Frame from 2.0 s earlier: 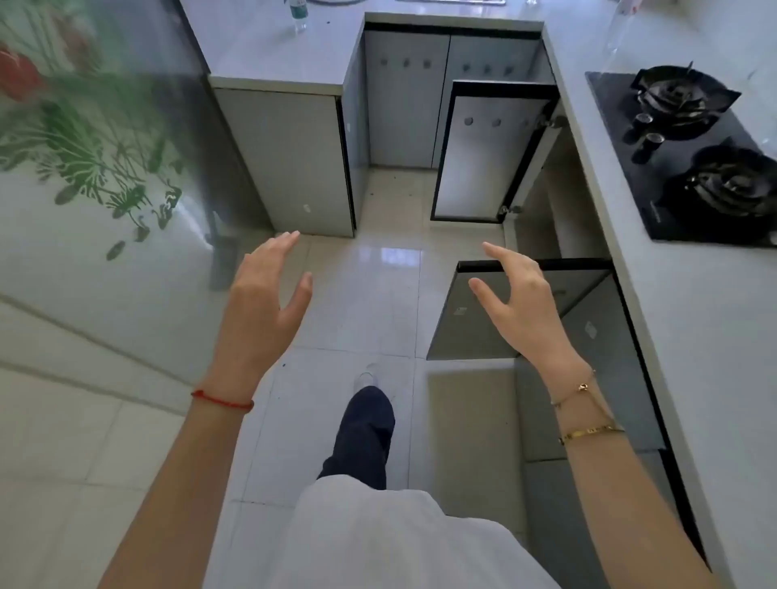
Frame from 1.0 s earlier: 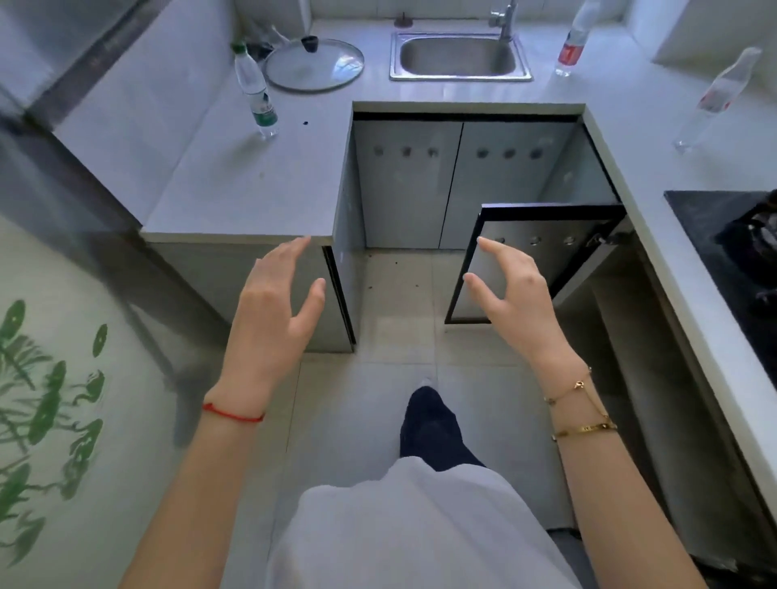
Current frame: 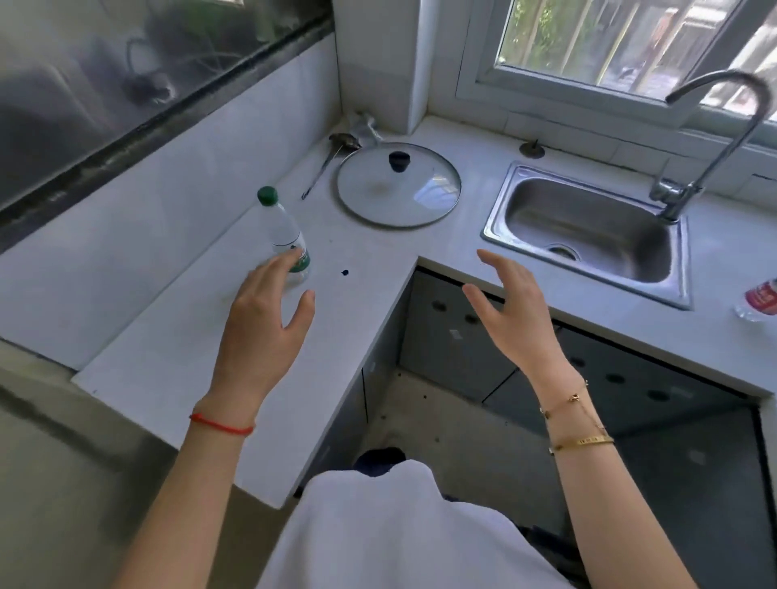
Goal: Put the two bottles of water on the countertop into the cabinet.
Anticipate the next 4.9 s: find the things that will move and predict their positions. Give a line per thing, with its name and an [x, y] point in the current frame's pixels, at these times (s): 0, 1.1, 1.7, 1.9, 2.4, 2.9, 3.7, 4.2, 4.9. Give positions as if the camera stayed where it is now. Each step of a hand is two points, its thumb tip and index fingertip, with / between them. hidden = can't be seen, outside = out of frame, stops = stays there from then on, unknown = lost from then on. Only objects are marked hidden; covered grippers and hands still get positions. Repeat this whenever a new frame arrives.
green-capped water bottle: [285, 237] [314, 240] [520, 212] [582, 220] [683, 228] [717, 238] [677, 364] outside outside
red-capped water bottle: [760, 300] [760, 300] [760, 300] [760, 300] [760, 300] outside [696, 473] outside outside
left hand: [308, 291]/[298, 251] [319, 201]/[326, 186] [546, 179]/[557, 158] [614, 187]/[629, 166] [729, 201]/[746, 179] [764, 214]/outside [717, 349]/[762, 359] outside outside
right hand: [467, 285]/[480, 251] [455, 194]/[463, 171] [666, 238]/[697, 222] [764, 243]/outside outside outside [760, 452]/outside outside outside

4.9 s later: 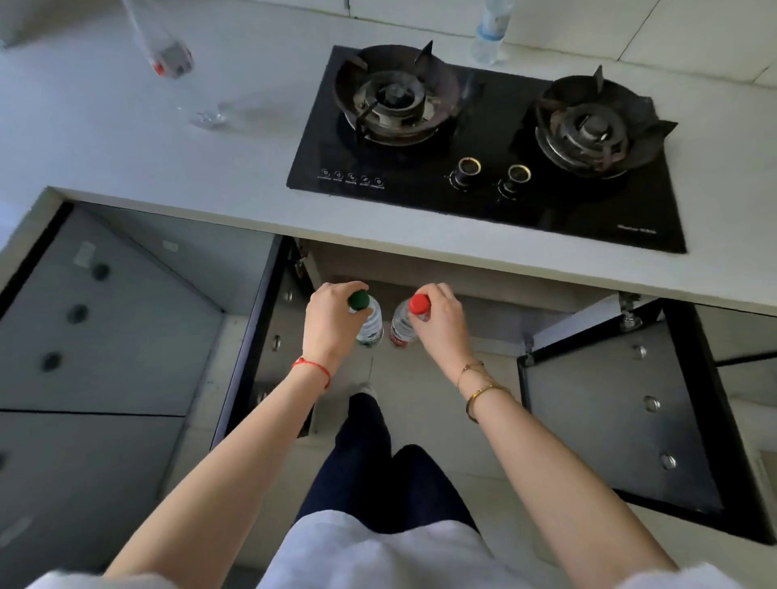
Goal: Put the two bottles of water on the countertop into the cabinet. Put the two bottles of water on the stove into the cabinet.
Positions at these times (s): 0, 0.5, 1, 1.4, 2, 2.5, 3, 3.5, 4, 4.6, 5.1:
green-capped water bottle: [368, 321] [362, 307] [363, 300] stops
red-capped water bottle: [407, 321] [379, 307] [377, 301] stops
white-capped clear water bottle: [172, 61] [172, 61] [172, 61] [172, 61] [172, 61] [172, 61] [172, 61] [172, 61] [187, 71] [270, 14] outside
left hand: [364, 310]/[364, 288] [363, 301]/[362, 291] [363, 296]/[363, 293] [365, 296]/[364, 285] [352, 319]/[352, 295] [309, 338]/[298, 295] [203, 278]/[177, 221] [145, 3]/outside outside outside outside
right hand: [409, 314]/[418, 302] [380, 305]/[384, 297] [377, 294]/[381, 293] [376, 297]/[380, 291] [408, 317]/[412, 305] [440, 316]/[447, 279] [393, 245]/[401, 199] [298, 26]/outside outside outside outside

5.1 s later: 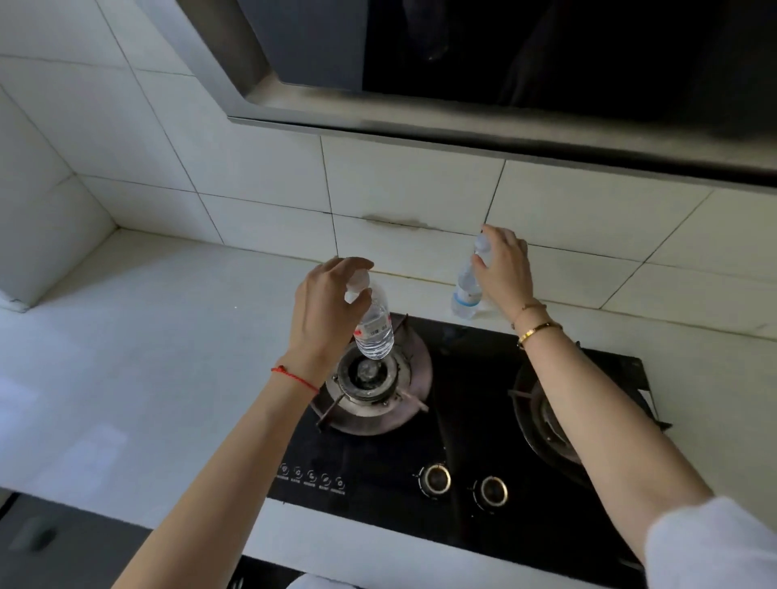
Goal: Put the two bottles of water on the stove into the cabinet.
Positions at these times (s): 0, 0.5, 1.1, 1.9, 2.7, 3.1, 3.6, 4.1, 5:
white-capped clear water bottle: [371, 318] [394, 320] [388, 463] outside [387, 555] [390, 532] [388, 534] [386, 540] [386, 540]
blue-labelled water bottle: [470, 284] [467, 289] [478, 412] outside [407, 555] [406, 535] [406, 536] [410, 543] [410, 543]
left hand: [361, 290]/[371, 263] [395, 295]/[401, 269] [381, 468]/[393, 425] outside [387, 563]/[392, 550] [386, 541]/[395, 533] [386, 537]/[391, 517] outside/[368, 578] outside
right hand: [479, 255]/[486, 227] [491, 261]/[482, 252] [517, 437]/[519, 415] outside [411, 569]/[409, 554] [413, 544]/[408, 530] [408, 543]/[412, 522] outside/[436, 582] outside

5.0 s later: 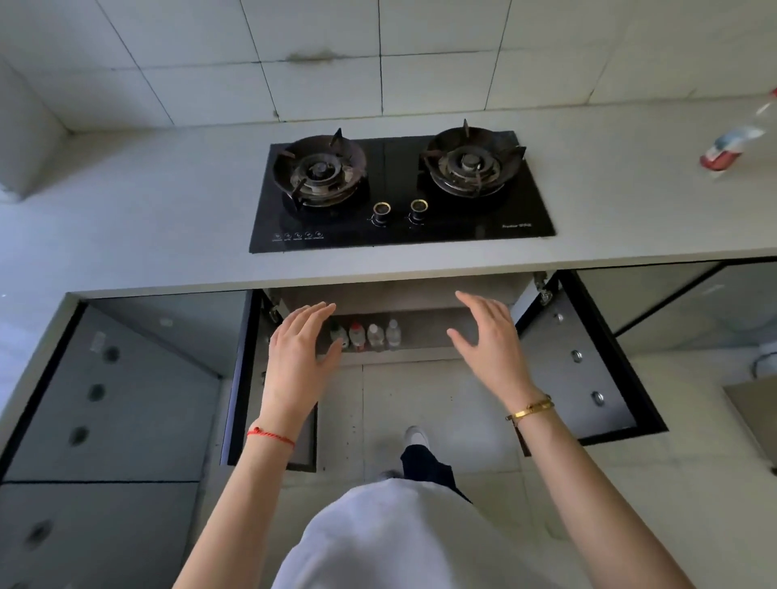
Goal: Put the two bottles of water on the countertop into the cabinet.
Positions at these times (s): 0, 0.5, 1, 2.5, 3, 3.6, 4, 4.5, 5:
red-capped water bottle: [734, 141] [734, 141] [734, 141] [734, 141] [734, 141] [734, 141] [734, 141] [763, 140] outside
left hand: [339, 340]/[330, 305] [454, 351]/[458, 312] [716, 417]/[725, 376] outside outside outside outside outside outside
right hand: [451, 329]/[460, 293] [572, 389]/[597, 353] outside outside outside outside outside outside outside

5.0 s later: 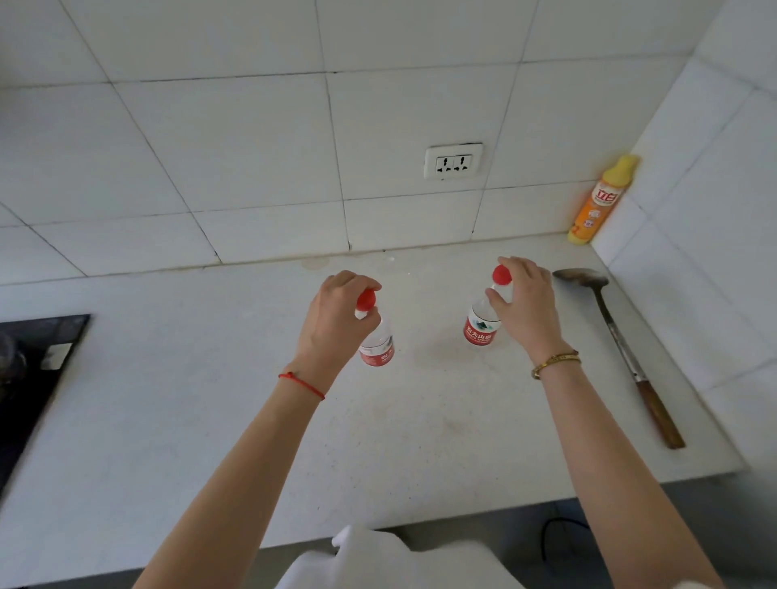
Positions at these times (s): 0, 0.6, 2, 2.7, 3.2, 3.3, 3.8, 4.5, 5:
red-capped water bottle: [375, 332] [373, 348] outside outside hidden hidden hidden outside outside
red-capped water bottle: [486, 311] [482, 323] [290, 519] outside outside hidden outside outside outside
left hand: [368, 310]/[377, 290] [369, 327]/[377, 305] outside unknown
right hand: [491, 292]/[500, 263] [486, 307]/[489, 294] [263, 543]/[245, 525] outside unknown

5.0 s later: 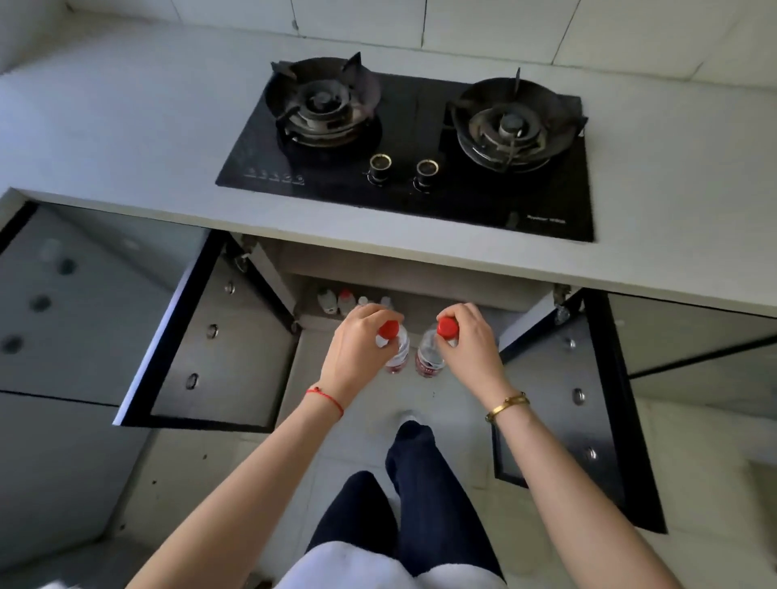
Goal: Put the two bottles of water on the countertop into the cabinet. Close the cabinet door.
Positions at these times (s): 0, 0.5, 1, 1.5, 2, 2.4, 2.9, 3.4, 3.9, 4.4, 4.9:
red-capped water bottle: [395, 346] [414, 321] [413, 314] stops
red-capped water bottle: [432, 349] [432, 324] [426, 318] stops
grey cabinet door with black frame: [218, 342] [218, 342] [218, 342] [218, 342] [218, 342] [218, 342] [218, 342] [218, 342] [237, 354] [263, 360] [307, 320]
left hand: [391, 340]/[398, 318] [411, 320]/[415, 311] [412, 312]/[416, 310] [409, 311]/[416, 303] [401, 313]/[401, 299] [368, 329]/[367, 315] [298, 389]/[291, 375] [203, 448]/[175, 446] [195, 431]/[159, 427] [240, 434]/[222, 428] [331, 394]/[317, 379]
right hand: [439, 336]/[442, 322] [435, 320]/[436, 311] [430, 315]/[430, 306] [427, 310]/[428, 301] [421, 316]/[424, 301] [384, 323]/[386, 306] [320, 364]/[318, 344] [203, 426]/[189, 405] [153, 438]/[125, 426] [208, 432]/[189, 421] [323, 380]/[321, 366]

